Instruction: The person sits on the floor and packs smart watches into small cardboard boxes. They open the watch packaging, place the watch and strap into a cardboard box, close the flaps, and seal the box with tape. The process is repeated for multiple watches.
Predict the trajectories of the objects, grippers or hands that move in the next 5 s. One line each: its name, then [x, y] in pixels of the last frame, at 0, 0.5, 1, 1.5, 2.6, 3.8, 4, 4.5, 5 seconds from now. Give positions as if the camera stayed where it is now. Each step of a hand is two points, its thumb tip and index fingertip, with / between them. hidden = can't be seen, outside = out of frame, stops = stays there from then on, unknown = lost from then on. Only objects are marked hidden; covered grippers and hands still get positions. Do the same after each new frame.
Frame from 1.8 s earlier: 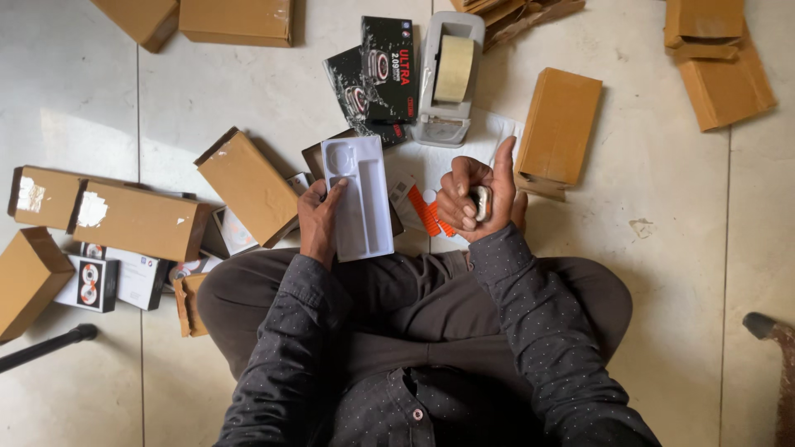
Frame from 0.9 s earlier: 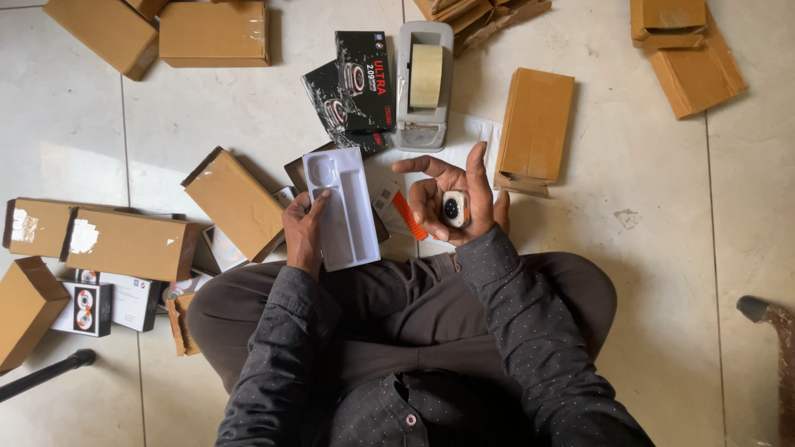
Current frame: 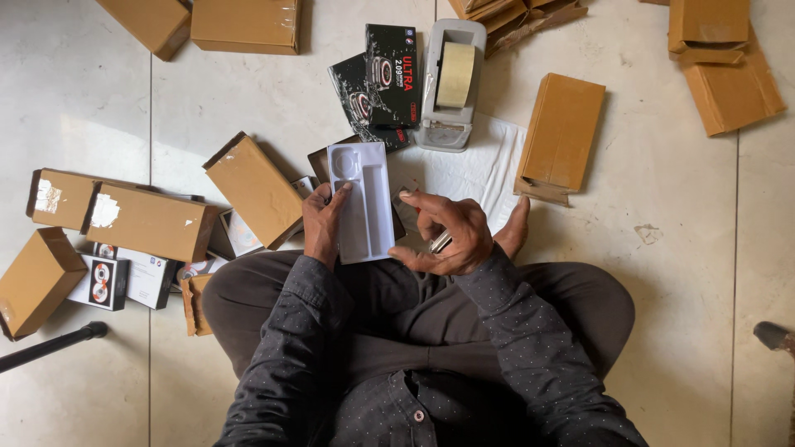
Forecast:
smart watch body: [441, 242] [461, 186] [448, 173] [439, 177] [456, 186] [428, 187] [425, 191] [419, 191] [412, 190]
white watch box tray: [360, 202] [363, 202] [362, 202] [364, 202] [363, 204] [411, 230] [417, 233] stops
black ULTRA watch box lid: [320, 163] [320, 162] [320, 162] [323, 162] [323, 163] [390, 179] stops
left hand: [348, 184]/[349, 197] [348, 185]/[350, 196] [348, 186]/[350, 196] [349, 185]/[350, 199] [349, 186]/[352, 197] [403, 213]/[394, 214] [411, 219]/[404, 217] [414, 222]/[408, 219] [410, 216]/[406, 218]
right hand: [395, 251]/[408, 193] [486, 156]/[449, 159] [467, 163]/[452, 152] [461, 159]/[434, 177] [472, 164]/[427, 160] [431, 187]/[436, 171] [429, 188]/[442, 183] [430, 186]/[441, 188] [418, 190]/[430, 195]

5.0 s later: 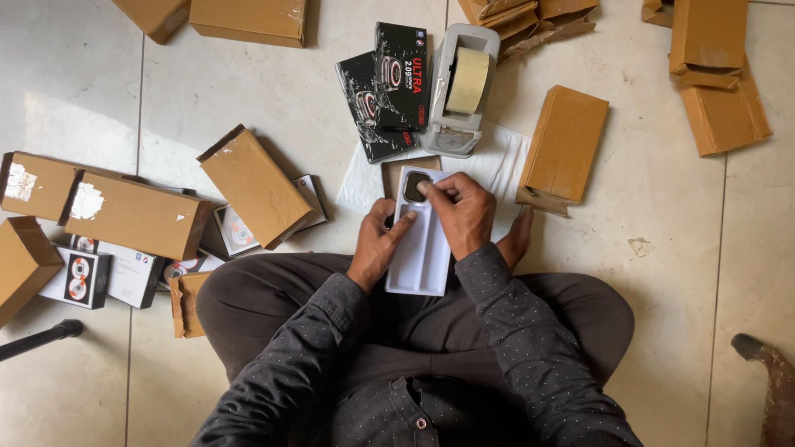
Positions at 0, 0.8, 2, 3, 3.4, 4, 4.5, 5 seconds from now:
smart watch body: [416, 186] [306, 119] [308, 94] [401, 131] [342, 100] [365, 110] [392, 126] [312, 99]
white watch box tray: [422, 231] [345, 152] [343, 128] [411, 172] [365, 136] [383, 149] [406, 166] [344, 132]
black ULTRA watch box lid: [394, 176] [281, 130] [286, 111] [374, 132] [315, 110] [338, 118] [366, 127] [288, 113]
orange watch strap half: [432, 218] [432, 218] [409, 217] [396, 172] [361, 135] [368, 150] [393, 155] [334, 121]
orange watch strap half with buckle: [447, 229] [447, 229] [447, 229] [447, 229] [447, 229] [445, 182] [412, 193] [369, 150]
left hand: [412, 213]/[406, 214] [321, 147]/[327, 152] [323, 125]/[327, 124] [395, 157]/[391, 157] [345, 128]/[352, 131] [363, 132]/[361, 136] [387, 150]/[386, 153] [323, 126]/[331, 130]
right hand: [423, 186]/[434, 192] [445, 222]/[454, 216] [422, 226]/[436, 209] [425, 182]/[430, 177] [443, 201]/[455, 202] [454, 183]/[461, 178] [448, 175]/[474, 188] [453, 213]/[467, 210]

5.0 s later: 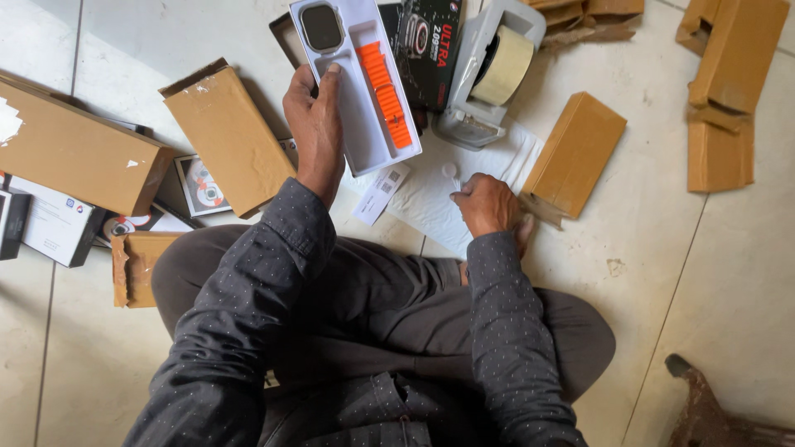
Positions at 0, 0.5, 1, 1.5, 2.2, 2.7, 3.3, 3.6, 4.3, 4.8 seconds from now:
smart watch body: [322, 27] [345, 40] [403, 92] [348, 32] [307, 13] [394, 53] [428, 87] [428, 88] [451, 81] hidden
white watch box tray: [356, 82] [373, 94] [419, 143] [378, 86] [348, 66] [412, 110] [433, 144] [435, 145] [449, 140] [469, 150]
black ULTRA watch box lid: [286, 40] [309, 48] [372, 99] [313, 46] [272, 30] [357, 56] [395, 84] [397, 76] [412, 113] [439, 130]
orange watch strap half: [379, 81] [395, 96] [436, 131] [399, 89] [369, 67] [429, 105] hidden hidden hidden hidden
orange watch strap half with buckle: [393, 117] [403, 127] [434, 149] [405, 120] [378, 103] [421, 128] hidden hidden hidden hidden
white watch charging cable: [452, 178] [453, 131] [384, 136] [354, 105] [316, 95] [371, 129] [405, 161] [405, 167] [425, 157] hidden
white paper leaflet: [380, 194] [380, 194] [380, 194] [380, 194] [362, 191] [421, 157] [435, 168] [437, 163] [453, 162] [448, 173]
left hand: [332, 69]/[338, 75] [354, 78]/[356, 85] [395, 114]/[395, 133] [344, 63]/[353, 95] [307, 44]/[326, 82] [382, 85]/[386, 101] [412, 107]/[411, 135] [410, 108]/[400, 79] [414, 108]/[449, 124] [451, 131]/[424, 77]
right hand: [451, 195]/[466, 193] [454, 152]/[457, 146] [424, 167]/[428, 157] [475, 141]/[478, 141] [383, 180]/[397, 162] [455, 149]/[461, 144] [450, 142]/[476, 124] [438, 146]/[456, 134] [460, 135]/[461, 121] [458, 138]/[462, 117]

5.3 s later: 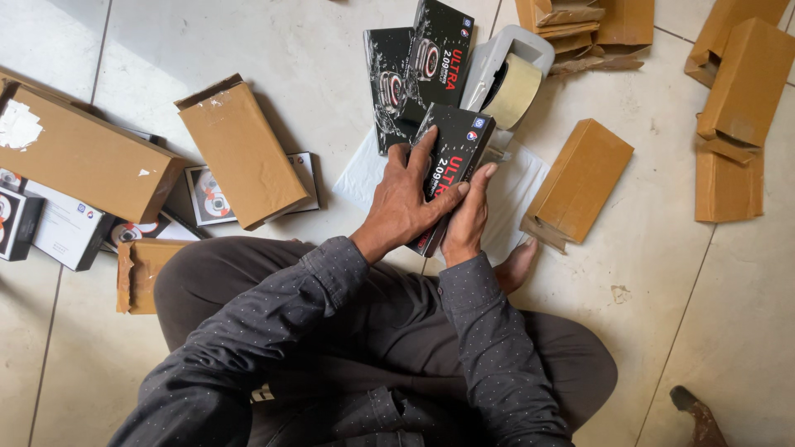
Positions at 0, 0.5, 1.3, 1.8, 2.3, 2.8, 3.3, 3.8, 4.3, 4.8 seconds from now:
black ULTRA watch box lid: [447, 174] [457, 170] [402, 145] [386, 124] [360, 136] [494, 219] [615, 242] [592, 235] [555, 229] [462, 210]
small brown cardboard box: [580, 181] [580, 181] [580, 181] [579, 178] [412, 237] [412, 237] [405, 212] [374, 210] [431, 242] [416, 233]
left hand: [464, 192]/[428, 129] [464, 219]/[461, 132] [375, 110]/[388, 116] [348, 97]/[368, 109] [308, 121]/[325, 125] [475, 243]/[477, 228] [456, 196]/[442, 176] [442, 173]/[425, 166] [438, 186]/[440, 186] [407, 175]/[415, 156]
right hand: [496, 170]/[456, 154] [457, 168]/[450, 152] [511, 151]/[530, 145] [542, 181]/[612, 206] [442, 257]/[480, 186] [562, 272]/[558, 235] [641, 273]/[636, 252] [617, 270]/[621, 248] [584, 250]/[587, 225] [469, 238]/[514, 200]

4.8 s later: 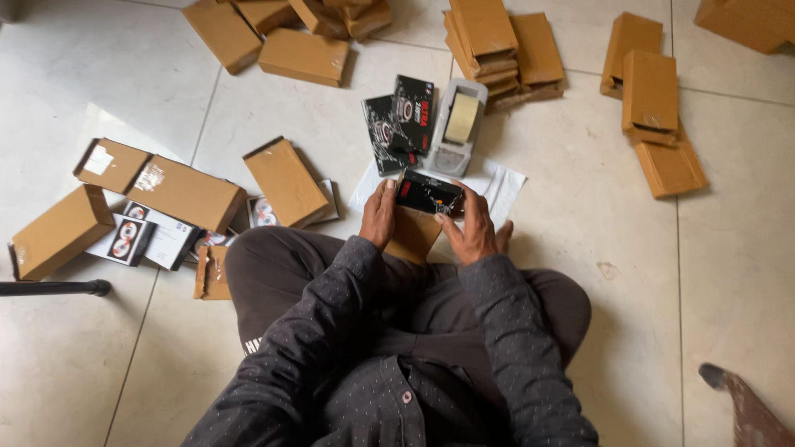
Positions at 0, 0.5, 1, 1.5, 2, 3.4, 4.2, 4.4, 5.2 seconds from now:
black ULTRA watch box lid: [430, 195] [405, 194] [405, 193] [418, 194] [421, 206] hidden hidden hidden hidden
left hand: [392, 182]/[403, 178] [392, 202]/[372, 174] [395, 203]/[378, 176] [399, 204]/[394, 192] [401, 185]/[400, 177] [404, 188]/[406, 196] [400, 192]/[408, 197] [394, 199]/[394, 192] [403, 209]/[404, 195]
right hand: [440, 215]/[465, 183] [422, 220]/[437, 182] [422, 215]/[422, 194] [433, 206]/[465, 165] [443, 207]/[440, 185] [437, 198]/[428, 195] [438, 199]/[421, 196] [437, 199]/[422, 193] [425, 213]/[419, 198]

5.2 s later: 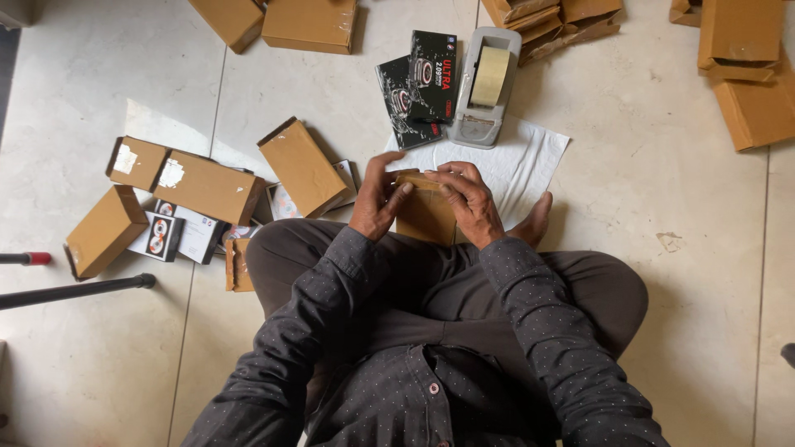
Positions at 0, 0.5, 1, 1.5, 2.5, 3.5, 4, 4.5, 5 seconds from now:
small brown cardboard box: [426, 209] [434, 207] [439, 205] [449, 224] [444, 230] [461, 246] [394, 181] [393, 200] [399, 196]
left hand: [412, 189]/[412, 173] [426, 199]/[423, 167] [436, 183]/[429, 150] [447, 181]/[442, 167] [455, 191]/[454, 150] [463, 199]/[448, 181] [384, 175]/[362, 146] [385, 211]/[369, 191] [394, 199]/[379, 180]
right hand: [437, 192]/[428, 175] [442, 186]/[451, 155] [465, 171]/[473, 148] [472, 165]/[470, 167] [486, 121]/[495, 132] [473, 152]/[476, 165] [478, 153]/[478, 164] [464, 167]/[471, 180] [436, 185]/[447, 195]

